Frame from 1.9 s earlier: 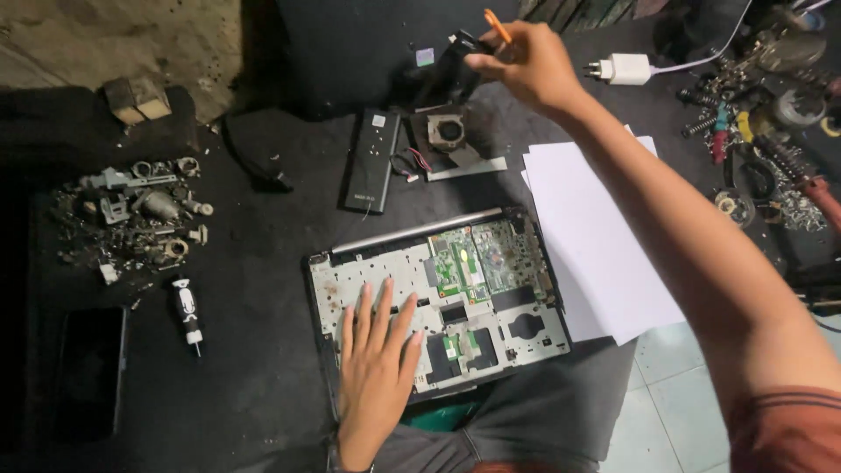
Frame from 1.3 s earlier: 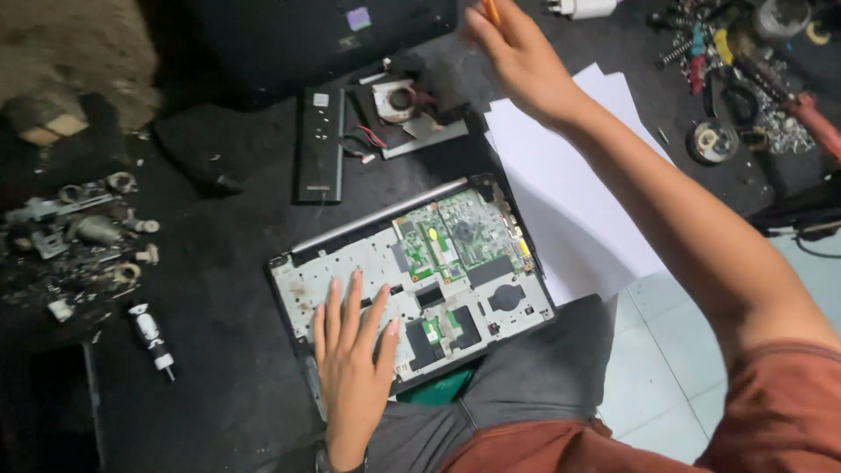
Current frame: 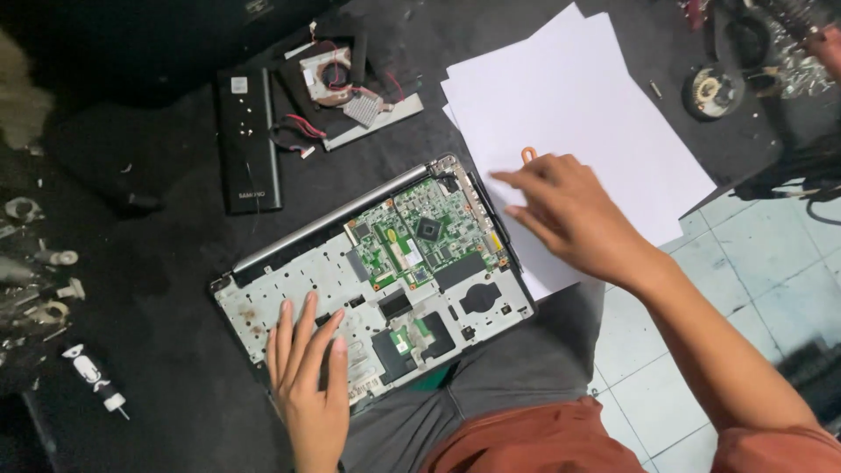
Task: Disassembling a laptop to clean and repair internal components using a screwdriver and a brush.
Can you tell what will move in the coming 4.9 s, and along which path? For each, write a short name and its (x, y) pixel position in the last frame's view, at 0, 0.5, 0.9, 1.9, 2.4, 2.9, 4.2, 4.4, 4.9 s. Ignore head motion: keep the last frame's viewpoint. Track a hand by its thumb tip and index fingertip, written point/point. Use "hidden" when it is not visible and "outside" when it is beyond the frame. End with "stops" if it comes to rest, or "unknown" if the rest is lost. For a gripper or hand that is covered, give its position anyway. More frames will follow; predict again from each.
orange-handled brush: (531, 159) (568, 207) stops
slim black screwdriver: hidden (519, 205) (532, 199) (531, 167) (511, 121) (496, 131) (486, 133) stops
right hand: (513, 214)/(495, 175) (506, 216)/(536, 205) (516, 205)/(540, 207) (531, 165)/(529, 157) (488, 136)/(566, 92) (484, 147)/(529, 106) (467, 155)/(510, 108) (467, 155)/(496, 122) (463, 156)/(503, 118)

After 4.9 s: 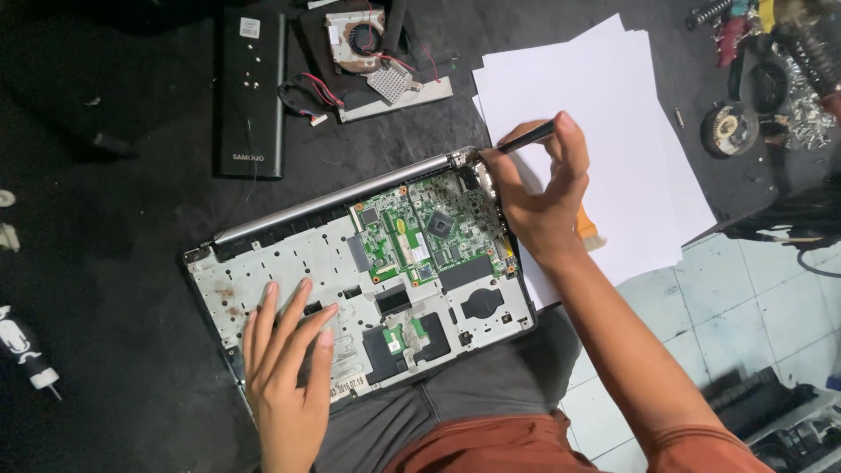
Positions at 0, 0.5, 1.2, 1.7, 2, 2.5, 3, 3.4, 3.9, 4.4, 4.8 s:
slim black screwdriver: (522, 139) (536, 133) (536, 133) (545, 133) (542, 129) (541, 135) (539, 139) (546, 137) (537, 142) stops
right hand: (490, 153)/(558, 121) (496, 147)/(576, 113) (504, 141)/(588, 104) (502, 142)/(590, 108) (505, 137)/(594, 98) (517, 142)/(594, 104) (516, 148)/(589, 110) (522, 143)/(594, 110) (508, 150)/(577, 123) stops

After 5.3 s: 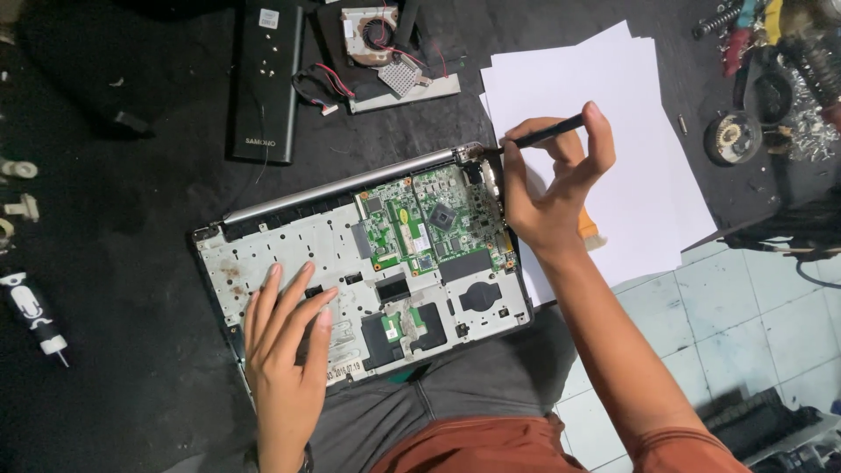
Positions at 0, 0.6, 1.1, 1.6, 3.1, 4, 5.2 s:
slim black screwdriver: (537, 135) (578, 129) (568, 132) (574, 132) (512, 159) (359, 155) (359, 167)
left hand: (327, 319)/(338, 292) (340, 319)/(343, 279) (486, 189)/(479, 178) (380, 127)/(388, 125) (382, 298)/(374, 244) (374, 290)/(371, 241) (371, 289)/(368, 245)
right hand: (506, 144)/(584, 113) (540, 130)/(661, 98) (525, 141)/(657, 97) (530, 141)/(645, 96) (470, 162)/(559, 130) (345, 176)/(358, 125) (352, 180)/(353, 140)

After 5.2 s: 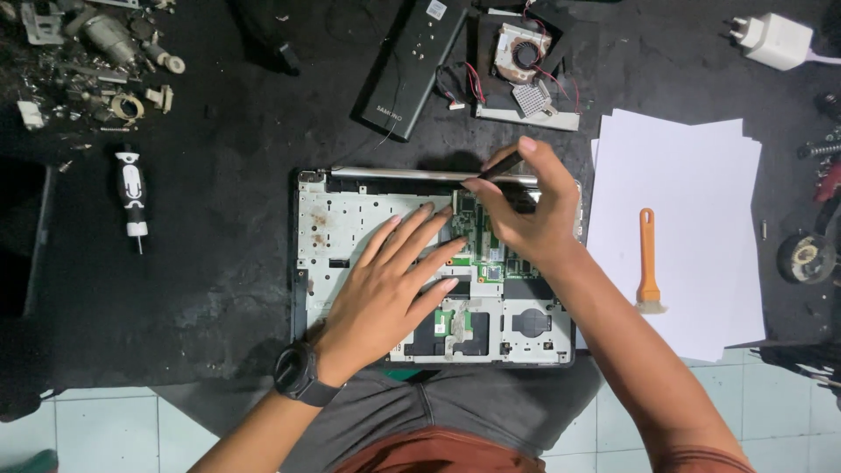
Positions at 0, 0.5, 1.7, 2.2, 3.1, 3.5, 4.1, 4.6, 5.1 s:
slim black screwdriver: (499, 167) (496, 171) (495, 170) (497, 168) (495, 174) (496, 169) (548, 144) (575, 136) (582, 125)
left hand: (453, 281)/(464, 240) (454, 280)/(463, 240) (454, 281)/(462, 241) (454, 281)/(463, 240) (453, 281)/(462, 240) (455, 282)/(462, 243) (461, 284)/(475, 242) (488, 189)/(480, 182) (423, 74)/(417, 64)
right hand: (475, 177)/(521, 142) (481, 173)/(516, 149) (476, 181)/(516, 147) (481, 176)/(521, 149) (476, 182)/(523, 146) (474, 180)/(524, 139) (512, 154)/(599, 101) (537, 149)/(654, 89) (539, 143)/(652, 83)

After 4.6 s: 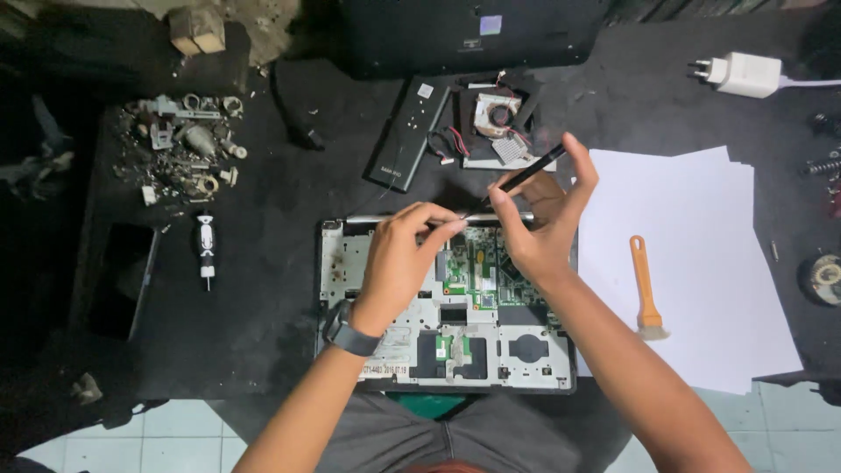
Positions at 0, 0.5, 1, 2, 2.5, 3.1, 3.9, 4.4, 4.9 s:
slim black screwdriver: (522, 176) (526, 167) (526, 166) (642, 260) (503, 255) stops
left hand: (464, 225)/(459, 221) (414, 141)/(408, 134) (423, 162)/(421, 153) (441, 289)/(436, 247) stops
right hand: (496, 189)/(573, 134) (498, 184)/(572, 130) (497, 183)/(569, 129) (607, 246)/(631, 243) (486, 250)/(486, 245) stops

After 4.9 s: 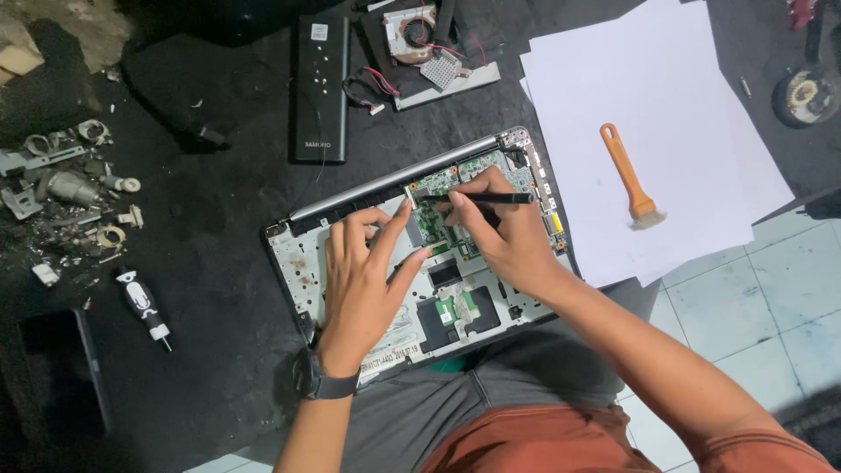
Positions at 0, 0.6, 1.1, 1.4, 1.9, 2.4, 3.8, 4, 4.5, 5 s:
orange-handled brush: (628, 175) (628, 175) (628, 175) (628, 175) (628, 175) (628, 175) (437, 177) (443, 186) (455, 212) (497, 233)
slim black screwdriver: (478, 197) (477, 200) (477, 198) (544, 190) (624, 228) (569, 204) stops
left hand: (425, 251)/(408, 207) (426, 252)/(409, 207) (427, 252)/(409, 207) (426, 254)/(408, 207) (425, 251)/(405, 217) (422, 253)/(406, 219) (413, 248)/(400, 233) (412, 247)/(399, 234) (405, 243)/(401, 229) (412, 244)/(402, 219)
right hand: (451, 195)/(451, 194) (451, 195)/(450, 194) (453, 194)/(450, 194) (515, 176)/(502, 167) (593, 208)/(577, 193) (636, 187)/(644, 164) (425, 179)/(428, 189) (435, 191)/(434, 201) (452, 214)/(448, 226) (479, 249)/(477, 246)

